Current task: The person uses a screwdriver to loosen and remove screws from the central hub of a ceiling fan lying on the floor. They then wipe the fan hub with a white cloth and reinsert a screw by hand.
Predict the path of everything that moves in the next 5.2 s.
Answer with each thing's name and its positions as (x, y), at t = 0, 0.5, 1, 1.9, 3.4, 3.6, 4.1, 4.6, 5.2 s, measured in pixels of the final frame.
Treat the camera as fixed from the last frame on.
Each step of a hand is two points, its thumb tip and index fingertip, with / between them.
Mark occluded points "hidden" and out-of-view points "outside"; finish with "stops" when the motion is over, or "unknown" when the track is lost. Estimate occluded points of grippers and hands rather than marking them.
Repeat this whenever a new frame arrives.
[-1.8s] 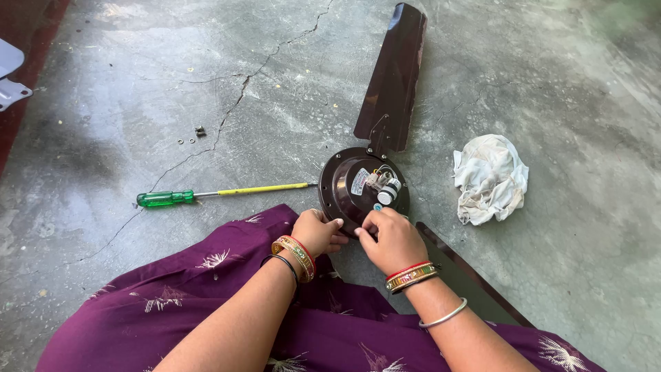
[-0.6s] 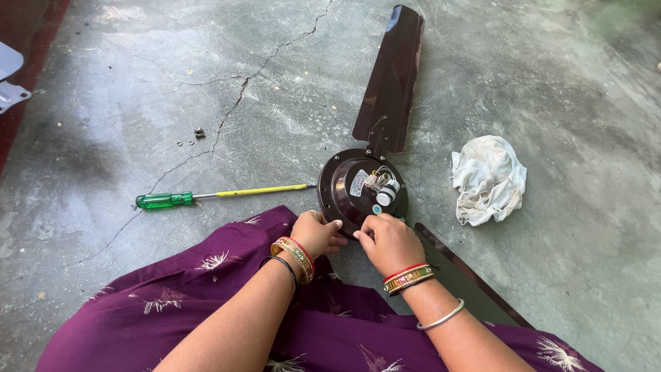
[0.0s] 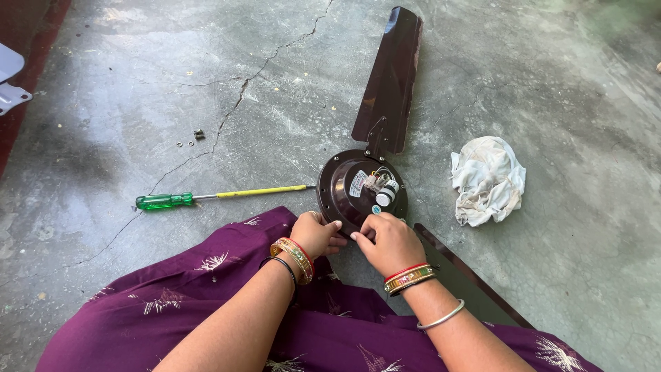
green-handled screwdriver with yellow shaft: (221, 194) (221, 194) (228, 196) (484, 179) (481, 213) (478, 213) (472, 212) (452, 214) (452, 216)
left hand: (339, 222)/(336, 229) (343, 217)/(338, 213) (345, 228)/(338, 231) stops
right hand: (358, 237)/(368, 238) (302, 208)/(300, 203) (164, 208)/(153, 193) (578, 146)/outside (551, 191)/(615, 198) (545, 187)/(605, 198) (537, 187)/(600, 194) (508, 181)/(583, 142) (556, 199)/(557, 157)

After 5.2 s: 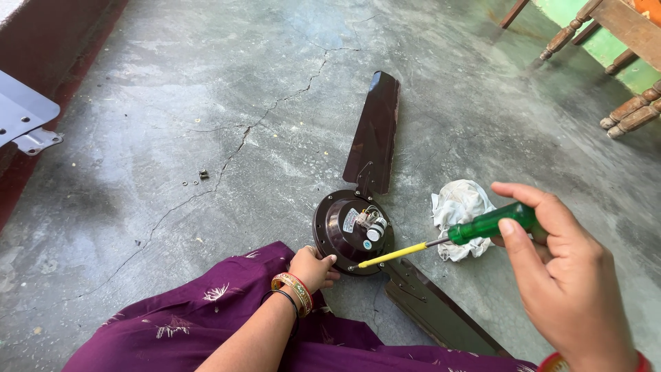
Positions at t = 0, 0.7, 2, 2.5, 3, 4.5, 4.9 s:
dark brown ceiling fan: (353, 231) (353, 231) (353, 232) (354, 233) (354, 233) (377, 242) (377, 242)
left hand: (334, 256)/(329, 262) (333, 256)/(329, 262) (333, 255)/(329, 262) (333, 257)/(328, 263) (333, 257)/(329, 263) (429, 239)/(411, 232) (422, 236)/(420, 232)
right hand: (505, 226)/(503, 194) (494, 221)/(490, 210) (464, 207)/(475, 176) (498, 227)/(471, 192) (480, 210)/(482, 212) (463, 212)/(474, 199) (483, 224)/(470, 209)

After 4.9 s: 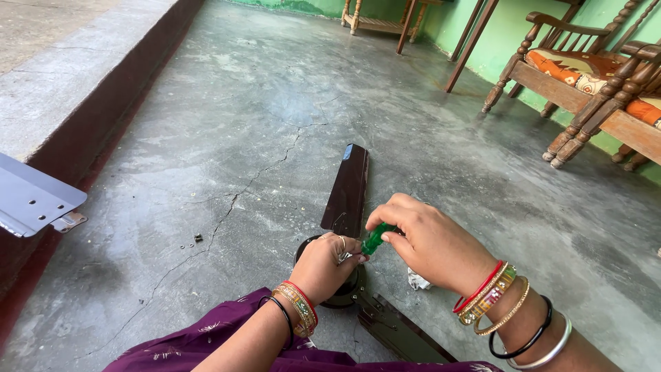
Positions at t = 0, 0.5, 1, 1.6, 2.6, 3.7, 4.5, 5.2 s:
left hand: (363, 259)/(362, 256) (368, 263)/(356, 261) (362, 262)/(367, 259) (365, 264)/(356, 259) (361, 264)/(366, 256) (363, 269)/(352, 262) (364, 273)/(350, 266) (308, 257)/(307, 245)
right hand: (384, 236)/(377, 227) (374, 239)/(390, 231) (391, 244)/(378, 235) (379, 239)/(387, 227) (384, 236)/(386, 231) (371, 245)/(383, 225) (370, 249)/(374, 224) (370, 230)/(377, 222)

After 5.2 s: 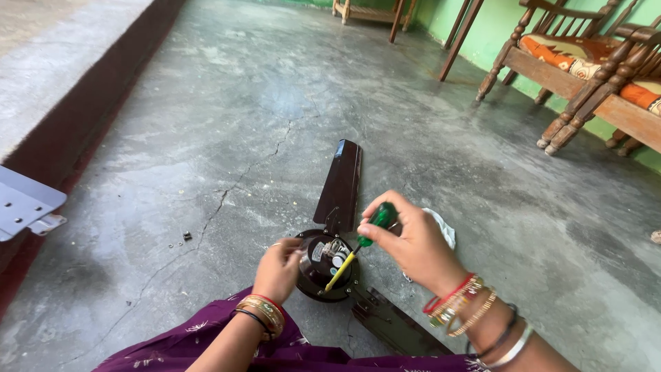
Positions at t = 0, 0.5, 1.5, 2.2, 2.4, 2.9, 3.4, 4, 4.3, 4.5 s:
green-handled screwdriver with yellow shaft: (354, 252) (399, 240) (372, 252) stops
dark brown ceiling fan: (325, 265) (317, 262) (309, 262) stops
small metal screw: (321, 292) (321, 292) (305, 303) stops
left hand: (299, 255)/(298, 242) (288, 264)/(278, 272) (281, 263)/(278, 276) unknown
right hand: (359, 228)/(366, 220) (383, 254)/(377, 246) (308, 305)/(308, 298) (310, 303)/(303, 290) (307, 307)/(313, 300) (313, 300)/(303, 294) (310, 302)/(308, 300) (310, 303)/(310, 299) stops

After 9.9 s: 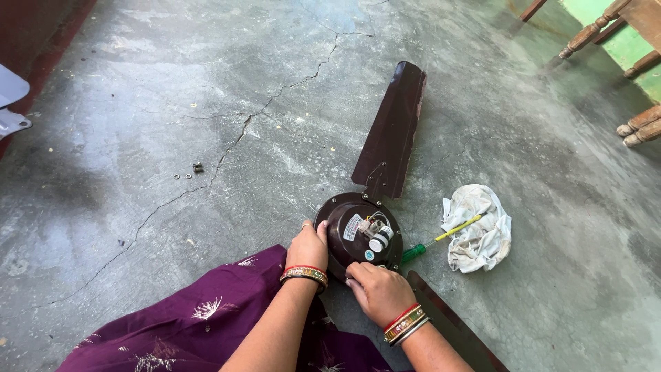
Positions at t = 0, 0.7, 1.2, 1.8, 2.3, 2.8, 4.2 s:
green-handled screwdriver with yellow shaft: (439, 237) (439, 237) (439, 237) (439, 237) (439, 237) (439, 237) (460, 231)
left hand: (322, 221)/(312, 230) (323, 222)/(312, 232) (324, 222)/(312, 232) (323, 222)/(313, 233) (322, 223)/(312, 234) (323, 223)/(311, 231) (329, 234)/(304, 232)
right hand: (348, 282)/(354, 278) (351, 282)/(355, 277) (353, 284)/(354, 275) (352, 284)/(354, 274) (345, 279)/(356, 275) (350, 283)/(353, 279) (448, 247)/(441, 238)

